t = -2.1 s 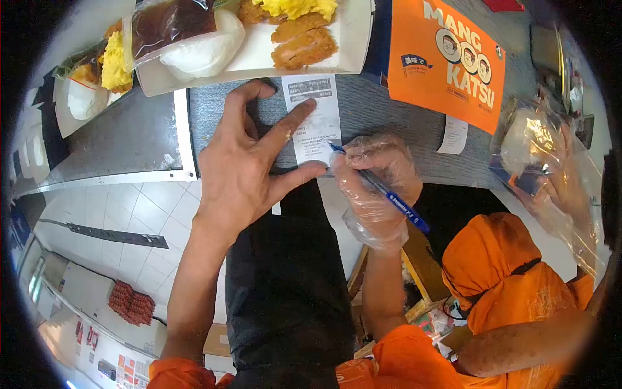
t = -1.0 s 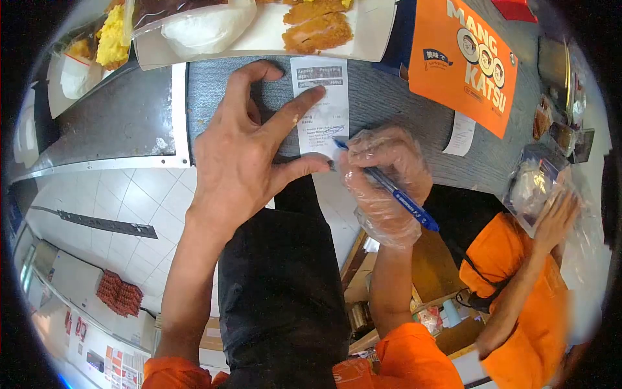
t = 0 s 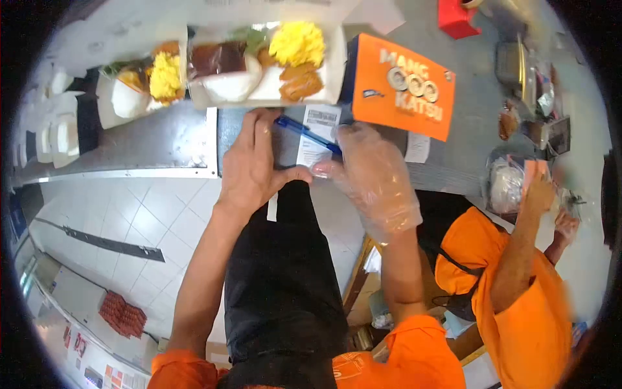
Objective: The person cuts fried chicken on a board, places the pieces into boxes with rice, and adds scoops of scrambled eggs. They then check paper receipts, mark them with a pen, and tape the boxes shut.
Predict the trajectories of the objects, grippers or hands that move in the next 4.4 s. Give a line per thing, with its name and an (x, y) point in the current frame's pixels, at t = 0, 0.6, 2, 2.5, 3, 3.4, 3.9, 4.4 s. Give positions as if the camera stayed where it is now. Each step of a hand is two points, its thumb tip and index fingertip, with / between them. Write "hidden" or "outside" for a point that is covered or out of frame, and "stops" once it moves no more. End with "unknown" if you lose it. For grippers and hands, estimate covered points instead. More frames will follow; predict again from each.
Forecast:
left hand: (308, 171)/(279, 109) (385, 318)/(387, 269) (208, 349)/(177, 309) outside/(172, 363) (231, 309)/(226, 288) (168, 288)/(174, 289) unknown
right hand: (321, 164)/(342, 136) (457, 174)/(423, 151) (262, 294)/(246, 202) outside/(247, 380) outside outside/(181, 385) (509, 372)/(475, 138) outside

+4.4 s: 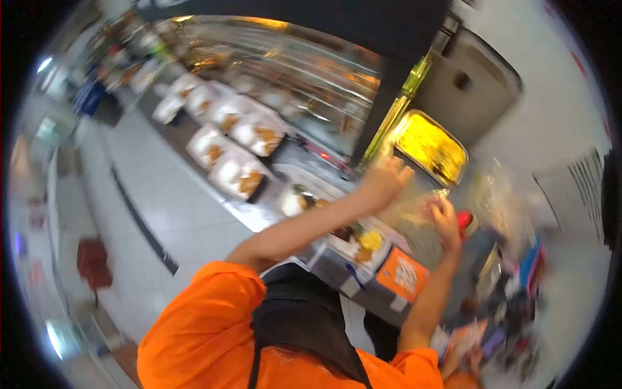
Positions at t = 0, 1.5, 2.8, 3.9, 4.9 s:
orange Mang Katsu box: (402, 275) (402, 275) (405, 275) (431, 284) (418, 282)
open meal box with rice, chicken and egg: (304, 200) (304, 200) (313, 180) stops
left hand: (401, 185)/(405, 174) (145, 85)/(148, 78) (310, 200)/(308, 195) (416, 293)/(432, 275) (405, 292)/(425, 278)
right hand: (431, 204)/(426, 201) (233, 272)/(235, 274) (383, 272)/(398, 269) (433, 308)/(449, 274) (409, 300)/(428, 281)

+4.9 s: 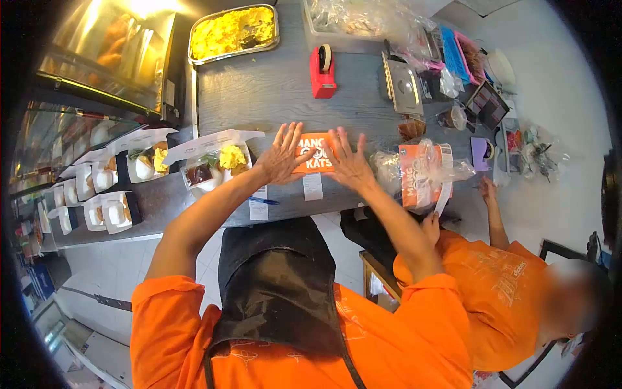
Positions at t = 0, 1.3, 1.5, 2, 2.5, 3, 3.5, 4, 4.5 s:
curled white paper receipt: (313, 187) (322, 152) stops
left hand: (306, 176)/(315, 145) (316, 176)/(313, 158) stops
right hand: (322, 178)/(320, 145) (316, 85)/(340, 77) (324, 89)/(341, 79) (346, 94)/(345, 99) (342, 154)/(339, 152) (323, 168)/(334, 179) (340, 76)/(338, 84) (361, 97)/(361, 97) (321, 156)/(342, 154)

